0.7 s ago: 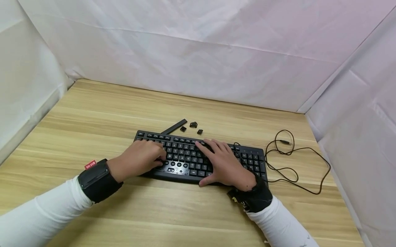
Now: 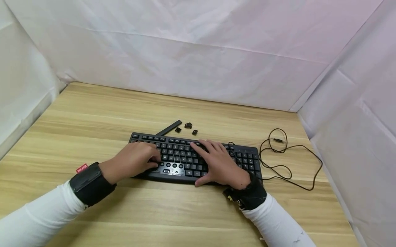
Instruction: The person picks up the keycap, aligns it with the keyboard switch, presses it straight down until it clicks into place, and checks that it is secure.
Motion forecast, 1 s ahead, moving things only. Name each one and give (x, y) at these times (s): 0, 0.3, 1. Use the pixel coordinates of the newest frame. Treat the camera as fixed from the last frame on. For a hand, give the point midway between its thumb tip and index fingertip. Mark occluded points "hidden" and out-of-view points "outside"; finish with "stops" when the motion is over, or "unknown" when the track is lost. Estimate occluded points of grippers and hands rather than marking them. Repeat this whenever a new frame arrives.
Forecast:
left hand: (157, 167) (156, 166) (177, 141)

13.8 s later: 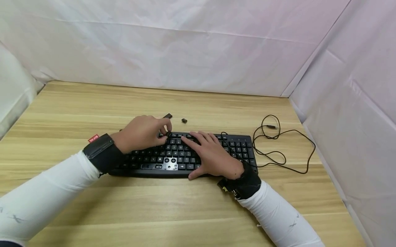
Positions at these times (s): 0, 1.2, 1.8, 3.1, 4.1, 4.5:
small black keycap: hidden (166, 144) (166, 145) (174, 159) stops

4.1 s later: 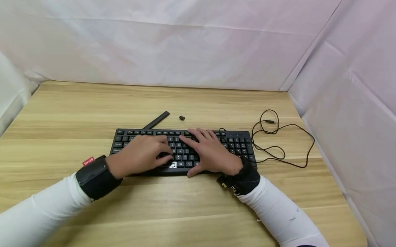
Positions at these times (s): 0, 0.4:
left hand: (172, 155) (176, 120)

